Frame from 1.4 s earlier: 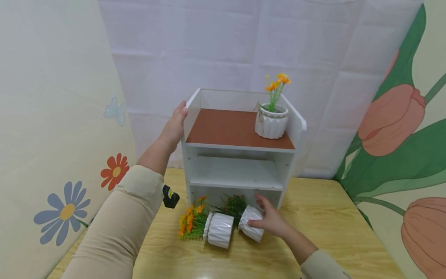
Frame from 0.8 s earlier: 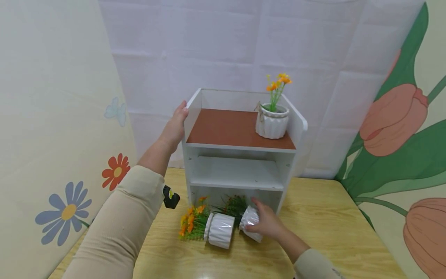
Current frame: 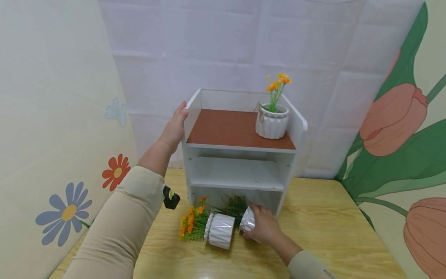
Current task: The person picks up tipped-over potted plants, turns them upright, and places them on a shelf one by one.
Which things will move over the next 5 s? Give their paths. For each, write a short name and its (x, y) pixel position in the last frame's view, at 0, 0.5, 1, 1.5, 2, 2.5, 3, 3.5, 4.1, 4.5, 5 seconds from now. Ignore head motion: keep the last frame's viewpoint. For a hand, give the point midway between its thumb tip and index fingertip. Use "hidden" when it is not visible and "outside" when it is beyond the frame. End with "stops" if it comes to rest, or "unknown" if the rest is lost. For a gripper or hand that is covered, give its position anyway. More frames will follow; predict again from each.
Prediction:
white pot with green grass and small red flowers: (248, 219) (250, 219) (255, 219) (260, 221) (265, 223) (270, 225) (274, 229) (277, 232) (280, 235) stops
right hand: (240, 218) (242, 219) (248, 219) (254, 222) (259, 224) (264, 227) (269, 231) (272, 233) (275, 236) stops

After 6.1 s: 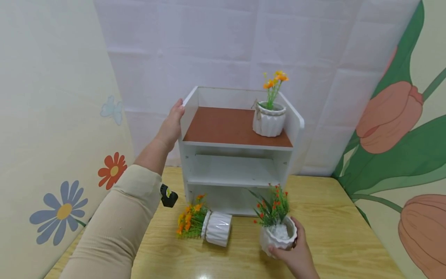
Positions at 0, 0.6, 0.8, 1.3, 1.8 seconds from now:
white pot with green grass and small red flowers: (277, 230) (278, 225) (278, 221) (274, 205) (271, 187)
right hand: (274, 232) (273, 226) (272, 223) (270, 205) (266, 186)

